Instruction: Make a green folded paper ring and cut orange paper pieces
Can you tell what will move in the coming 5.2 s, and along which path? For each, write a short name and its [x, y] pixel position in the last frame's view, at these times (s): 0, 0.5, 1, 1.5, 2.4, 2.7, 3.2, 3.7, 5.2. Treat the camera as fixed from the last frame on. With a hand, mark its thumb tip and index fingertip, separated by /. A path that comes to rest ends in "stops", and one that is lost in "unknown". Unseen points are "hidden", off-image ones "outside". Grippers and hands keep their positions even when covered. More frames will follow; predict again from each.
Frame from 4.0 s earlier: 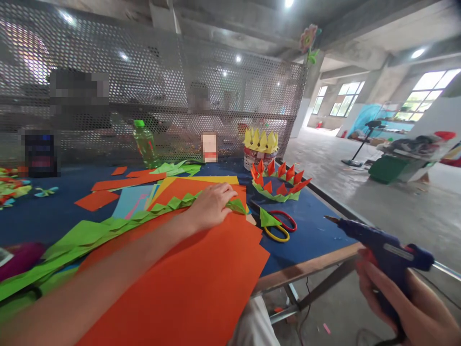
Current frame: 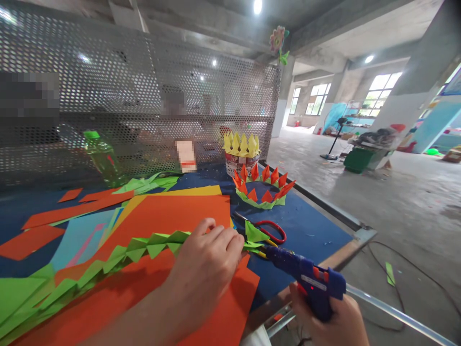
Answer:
blue hot glue gun: [310, 277] [313, 277] [302, 278] [316, 278] [323, 273] [311, 276] [311, 278] [315, 281] [334, 272]
long green folded paper chain: [126, 255] [127, 253] [124, 256] [125, 253] [127, 257] [126, 258] [126, 257] [126, 257] [138, 243]
left hand: [235, 245]/[243, 242] [234, 246]/[242, 242] [233, 245]/[240, 248] [232, 243]/[238, 243] [239, 246]/[240, 245] [237, 250]/[243, 244] [239, 250]/[243, 247] [238, 247]/[243, 246] [230, 238]/[229, 240]
right hand: [294, 287]/[298, 304] [298, 289]/[304, 309] [292, 291]/[296, 313] [303, 290]/[312, 315] [304, 290]/[310, 303] [293, 293]/[300, 311] [300, 294]/[306, 316] [308, 297]/[312, 319] [311, 280]/[317, 290]

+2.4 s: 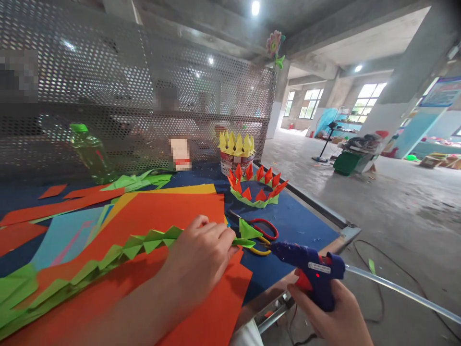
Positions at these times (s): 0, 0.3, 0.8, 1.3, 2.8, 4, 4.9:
blue hot glue gun: [311, 265] [301, 269] [300, 271] [304, 273] [321, 264] [296, 214] [283, 221]
long green folded paper chain: [119, 254] [118, 254] [118, 253] [118, 253] [130, 239] [123, 235] [117, 234]
left hand: [233, 242]/[234, 242] [231, 246]/[237, 241] [233, 246]/[237, 243] [232, 243]/[236, 242] [224, 235]/[223, 237] [222, 229]/[218, 232] [218, 223]/[213, 225]
right hand: [293, 283]/[299, 295] [284, 286]/[290, 303] [290, 287]/[295, 308] [297, 289]/[300, 310] [300, 274]/[306, 283] [307, 226]/[300, 207] [280, 224]/[279, 214]

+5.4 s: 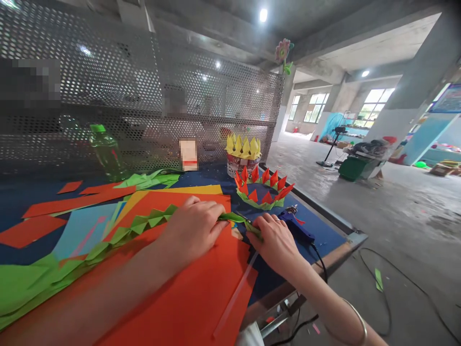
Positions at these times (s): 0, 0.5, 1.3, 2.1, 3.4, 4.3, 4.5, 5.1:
long green folded paper chain: [130, 232] [125, 246] [127, 254] [125, 256] [129, 251] [121, 254] stops
small green folded paper unit: [253, 229] [265, 236] [268, 235] [265, 241] [282, 245] [269, 235] [268, 234] [251, 231]
left hand: [226, 220]/[222, 222] [231, 235]/[229, 236] [233, 243]/[235, 247] [235, 244]/[240, 243] [234, 243]/[234, 246] [233, 244]/[230, 248] [231, 244]/[231, 247] [233, 248]/[236, 247]
right hand: [251, 232]/[255, 234] [265, 238]/[260, 239] [270, 230]/[274, 243] [265, 248]/[269, 235] [271, 245]/[273, 240] [280, 227]/[266, 221] [269, 231]/[265, 215] [258, 222]/[257, 213]

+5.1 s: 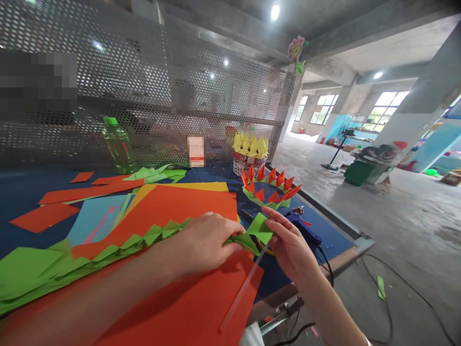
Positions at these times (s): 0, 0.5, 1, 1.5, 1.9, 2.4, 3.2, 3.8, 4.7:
small green folded paper unit: [260, 229] [256, 245] [279, 242] [270, 251] [266, 249] [267, 250] stops
left hand: [241, 245]/[243, 243] [240, 241]/[240, 246] [240, 244]/[241, 247] [243, 248]/[245, 250] [248, 246]/[247, 249] [248, 244]/[246, 249] [246, 242]/[244, 252] [248, 246]/[245, 256] [250, 247]/[246, 256]
right hand: [267, 220]/[266, 211] [263, 241]/[254, 237] [282, 244]/[281, 227] [272, 255]/[273, 248] [270, 250]/[267, 249] [273, 248]/[270, 251] [266, 249]/[268, 257] [263, 254]/[272, 263] [261, 253]/[267, 245]

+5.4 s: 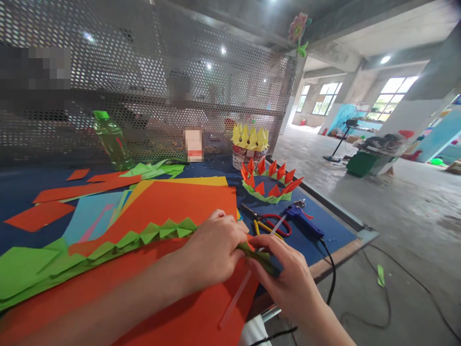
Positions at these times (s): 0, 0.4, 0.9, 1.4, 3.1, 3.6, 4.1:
long green folded paper chain: [133, 240] [132, 241] [133, 236] [134, 236] [136, 215] stops
small green folded paper unit: [264, 259] [265, 257] [260, 252] [259, 247] [240, 216] stops
small orange paper piece: [78, 174] [78, 174] [78, 174] [78, 174] [78, 174] [81, 175] [118, 162]
left hand: [242, 250]/[239, 258] [241, 250]/[239, 256] [236, 241]/[236, 249] [235, 239]/[237, 246] [60, 192]/[52, 186] [96, 175]/[89, 169] [126, 145]/[115, 152]
right hand: [253, 259]/[251, 251] [256, 252]/[252, 256] [252, 251]/[248, 248] [252, 249]/[254, 236] unknown

